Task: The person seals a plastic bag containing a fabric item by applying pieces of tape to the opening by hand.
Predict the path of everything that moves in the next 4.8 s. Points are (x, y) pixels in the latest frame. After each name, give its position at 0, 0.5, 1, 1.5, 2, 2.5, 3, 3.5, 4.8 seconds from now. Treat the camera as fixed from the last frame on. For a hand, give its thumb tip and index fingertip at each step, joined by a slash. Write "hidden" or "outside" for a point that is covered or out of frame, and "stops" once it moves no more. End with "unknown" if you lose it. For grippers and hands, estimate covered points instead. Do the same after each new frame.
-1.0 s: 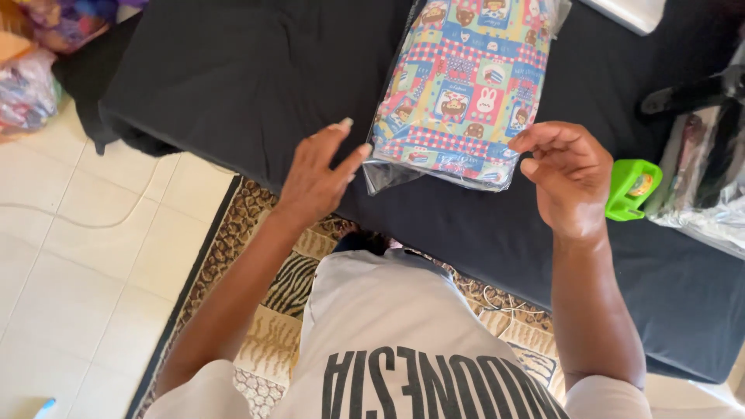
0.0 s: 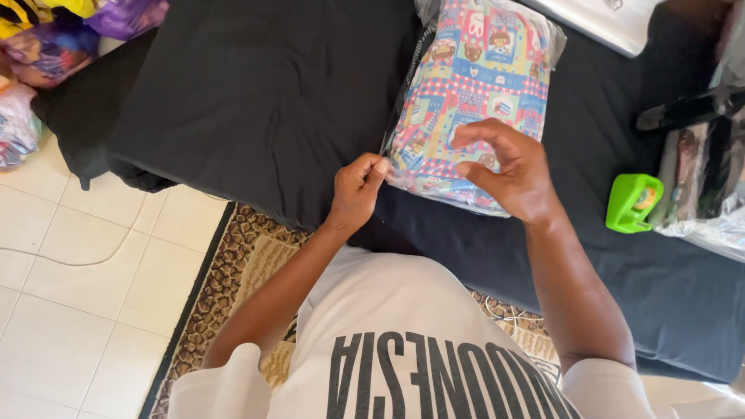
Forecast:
small piece of clear tape: (454, 156) (407, 162) (384, 142) (385, 150) (392, 145) (387, 144) (394, 141) (392, 142) (384, 150)
left hand: (383, 164)/(390, 172) (386, 148)/(390, 156) (381, 146)/(388, 154) (392, 170)/(387, 162) (395, 158)/(393, 159) (395, 146)/(395, 150) (396, 145)/(396, 151) (390, 143)/(393, 156) (391, 160)/(391, 164)
right hand: (456, 168)/(461, 132) (427, 180)/(409, 151) (399, 175)/(384, 102) (388, 153)/(359, 90) (399, 141)/(368, 81) (425, 157)/(385, 133) (429, 155)/(394, 124) (428, 156)/(389, 125) (430, 168)/(384, 126)

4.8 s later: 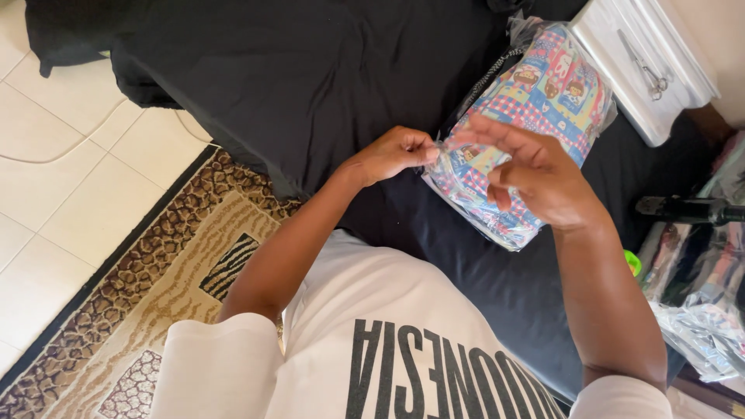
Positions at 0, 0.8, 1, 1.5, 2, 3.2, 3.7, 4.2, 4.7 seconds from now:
colorful patterned fabric item in clear plastic bag: (524, 130) (527, 131) (529, 131) (528, 133) (527, 133) (531, 137) (543, 138) (567, 146) (561, 149)
left hand: (437, 158)/(434, 162) (442, 154)/(435, 159) (445, 161)/(439, 160) (444, 163)/(440, 160) (445, 161)/(440, 159) (442, 150)/(434, 141) (437, 146)/(429, 146) (447, 139)/(447, 139) (539, 130)/(499, 80)
right hand: (496, 173)/(472, 119) (473, 185)/(453, 137) (473, 180)/(454, 137) (461, 157)/(455, 133) (497, 132)/(494, 90) (462, 135)/(455, 101) (454, 142)/(467, 87) (530, 129)/(547, 97) (581, 157)/(603, 166)

